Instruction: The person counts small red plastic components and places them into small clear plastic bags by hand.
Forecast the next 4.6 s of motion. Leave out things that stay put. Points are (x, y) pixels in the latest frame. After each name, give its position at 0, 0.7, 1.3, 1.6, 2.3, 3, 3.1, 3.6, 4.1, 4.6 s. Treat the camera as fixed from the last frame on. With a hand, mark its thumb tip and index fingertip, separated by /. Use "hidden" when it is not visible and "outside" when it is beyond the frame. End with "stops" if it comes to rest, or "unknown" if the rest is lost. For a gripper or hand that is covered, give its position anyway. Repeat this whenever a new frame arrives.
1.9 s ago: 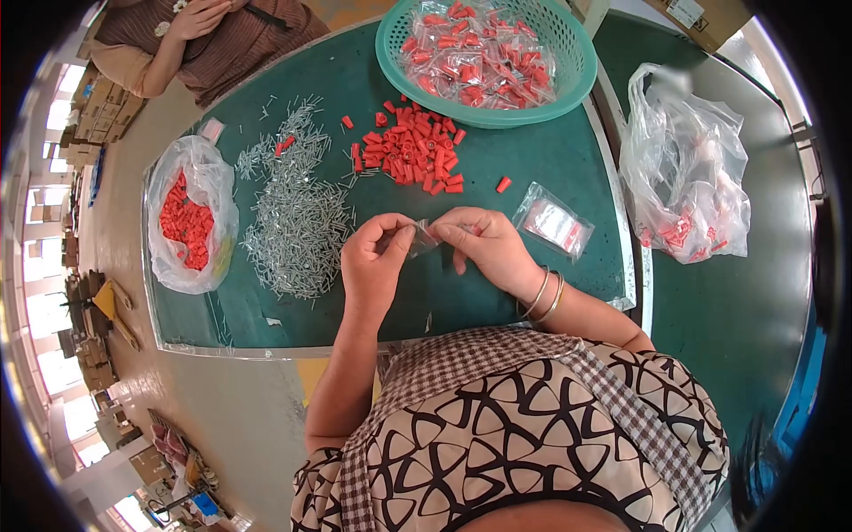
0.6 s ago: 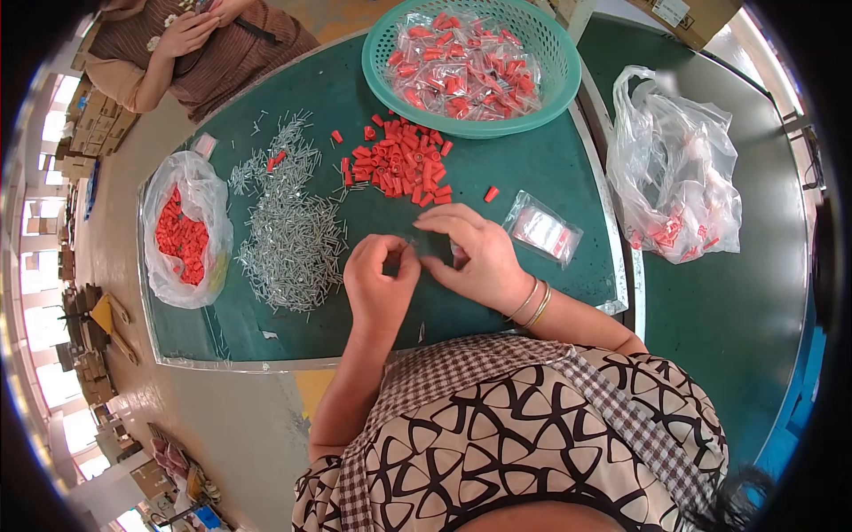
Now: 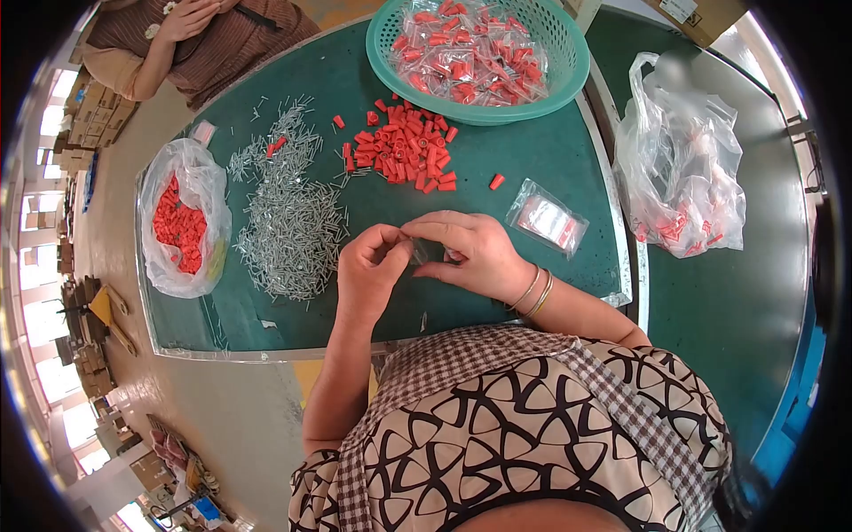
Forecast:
small silver screws: hidden hidden hidden hidden hidden hidden (340, 170) (369, 194) (410, 230) hidden
left hand: (406, 241)/(408, 242) (410, 270)/(411, 259) (343, 183)/(336, 183) (341, 183)/(335, 181) (331, 174)/(331, 172) (331, 172)/(331, 166) (331, 173)/(331, 167) (343, 172)/(339, 169) (404, 235)/(402, 224) (395, 213)/(395, 204)
right hand: (422, 274)/(408, 230) (420, 279)/(410, 248) (421, 281)/(410, 248) (420, 288)/(408, 254) (421, 288)/(408, 254) (421, 282)/(409, 251) (421, 281)/(412, 250) (420, 280)/(411, 250) (424, 262)/(420, 226) (423, 290)/(413, 258)

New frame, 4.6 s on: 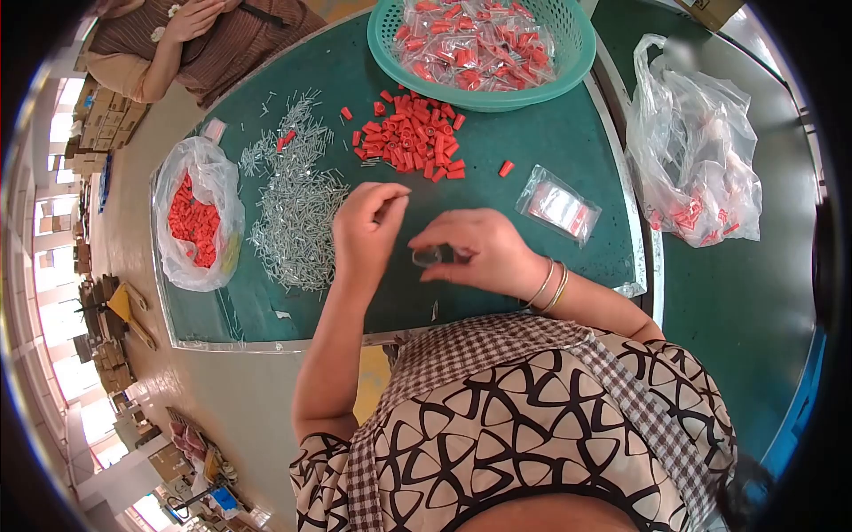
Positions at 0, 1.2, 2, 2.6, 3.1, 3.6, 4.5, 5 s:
small clear zip bag: (427, 257) (426, 255) (430, 235) (429, 239) (423, 244) (421, 246) (434, 243) (426, 7)
bunch of empty clear zip bags: (463, 254) (463, 253) (464, 231) (464, 238) (465, 238) (462, 235) (470, 226) (474, 207)
small red plastic component: hidden (426, 257) (431, 234) hidden hidden (421, 248) (439, 249) hidden
left hand: (402, 202)/(402, 193) (432, 192)/(427, 178) (437, 252)/(422, 237) (422, 249)/(421, 239) (414, 247)/(410, 237) (408, 249)/(404, 243) (421, 238)/(418, 234) (422, 29)/(415, 19)
right hand: (430, 279)/(419, 247) (429, 276)/(416, 243) (433, 254)/(423, 223) (431, 260)/(423, 228) (434, 247)/(430, 238) (433, 243)/(431, 239) (438, 233)/(442, 236) (481, 170)/(460, 177)

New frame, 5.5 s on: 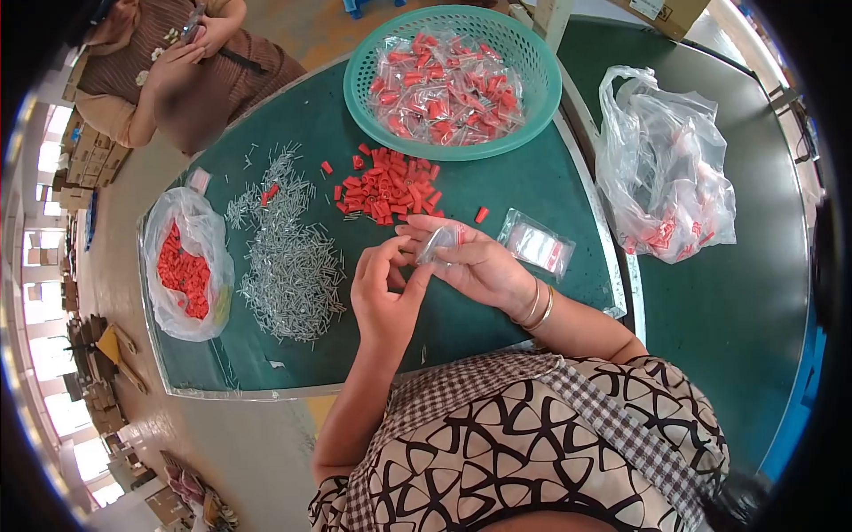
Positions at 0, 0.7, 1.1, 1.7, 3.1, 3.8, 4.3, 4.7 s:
small clear zip bag: (433, 247) (416, 252) (385, 258) (400, 297) (437, 323) (450, 326) (446, 304) (440, 306)
bunch of empty clear zip bags: (454, 239) (438, 243) (454, 245) (446, 284) (479, 320) (492, 319) (492, 317) (483, 320)
left hand: (423, 263)/(409, 243) (389, 250)/(391, 249) (358, 263)/(360, 260) (395, 304)/(381, 277) (427, 324)/(426, 317) (443, 322)/(443, 316) (449, 326)/(439, 316) (441, 323)/(437, 326)
right hand: (439, 250)/(410, 220) (437, 243)/(424, 232) (424, 253)/(446, 261) (414, 291)/(411, 287) (446, 326)/(449, 329) (461, 325)/(456, 328) (461, 323)/(469, 317) (458, 325)/(466, 320)

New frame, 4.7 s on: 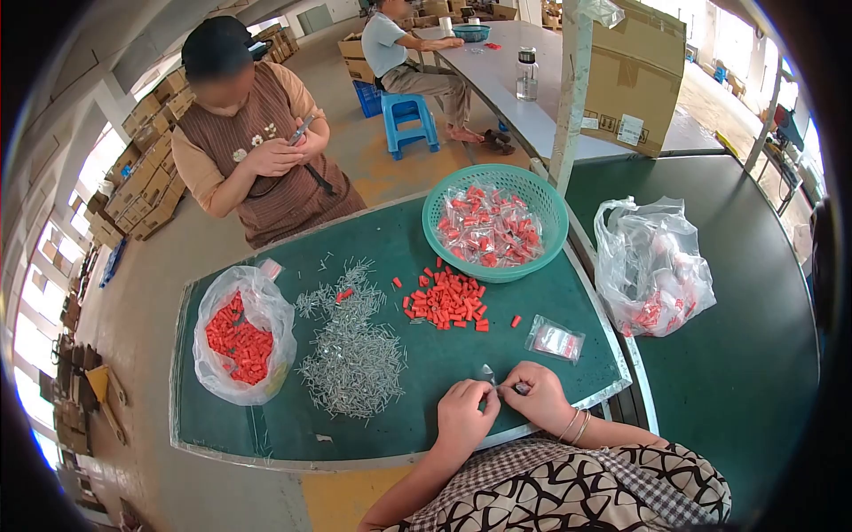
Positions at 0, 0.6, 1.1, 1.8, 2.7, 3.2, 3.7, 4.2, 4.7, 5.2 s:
left hand: (490, 391)/(488, 392) (495, 381)/(491, 381) (493, 387)/(491, 389) (492, 400)/(497, 391) (483, 394)/(485, 387) (493, 386)/(490, 386) (482, 390)/(482, 387) (479, 390)/(468, 368) (475, 385)/(473, 380) (485, 390)/(483, 387)
right hand: (503, 393)/(509, 389) (504, 389)/(515, 388) (498, 406)/(495, 378) (497, 407)/(493, 385) (488, 400)/(478, 379) (493, 369)/(477, 359) (492, 386)/(491, 384) (486, 392)/(488, 395) (489, 388)/(486, 391) (493, 394)/(496, 390)

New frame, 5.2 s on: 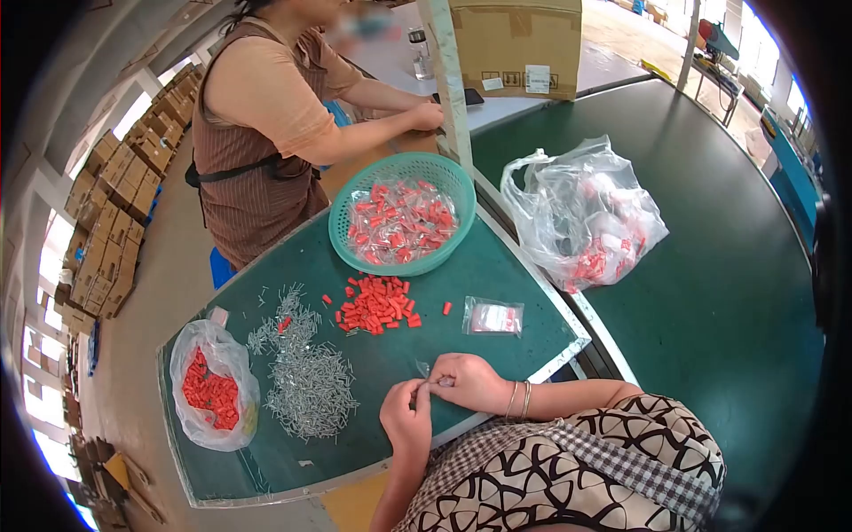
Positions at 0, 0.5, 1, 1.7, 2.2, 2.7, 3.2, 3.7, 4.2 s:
bunch of empty clear zip bags: (446, 380) (441, 380) (442, 370) (441, 373) (444, 369) (441, 364) (437, 367) (437, 357) (434, 365)
left hand: (425, 387)/(422, 384) (420, 385)/(417, 382) (419, 369)/(417, 368) (413, 374)/(412, 376) (415, 375)/(414, 376) (414, 384)/(417, 372) (415, 383)/(410, 378) (416, 386)/(413, 380) (429, 398)/(417, 391)
right hand: (433, 389)/(436, 384) (436, 378)/(441, 374) (435, 368)/(435, 362) (426, 390)/(409, 368) (427, 390)/(411, 368) (424, 385)/(409, 365) (424, 392)/(413, 376) (421, 372)/(413, 378) (416, 379)/(418, 383)

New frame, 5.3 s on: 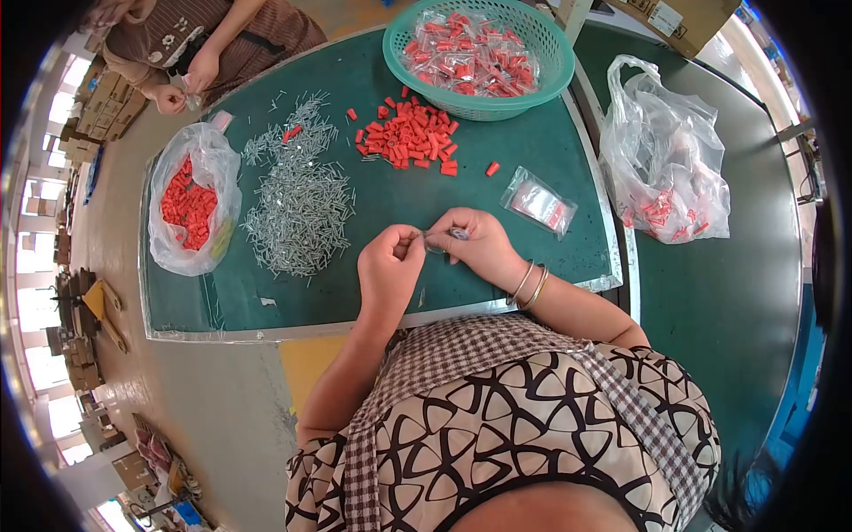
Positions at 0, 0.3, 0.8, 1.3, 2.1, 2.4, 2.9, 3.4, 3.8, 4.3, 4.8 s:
small clear zip bag: (429, 242) (421, 235) (431, 231) (435, 242) (430, 227) (431, 222) (435, 227) (440, 232) (443, 242) (430, 246) (433, 244)
left hand: (420, 239)/(417, 236) (411, 236)/(411, 235) (418, 242)/(415, 239) (425, 251)/(429, 240) (423, 236)/(415, 218) (423, 238)/(423, 228) (417, 246)/(429, 229) (433, 244)/(435, 230) (435, 251)/(432, 234) (425, 255)/(419, 242) (426, 253)/(425, 240)
right hand: (431, 237)/(431, 239) (438, 237)/(440, 224) (443, 239)/(449, 238) (443, 247)/(447, 242) (443, 240)/(449, 237) (452, 232)/(457, 228) (443, 243)/(448, 238) (440, 255)/(439, 220) (446, 245)/(439, 239) stops

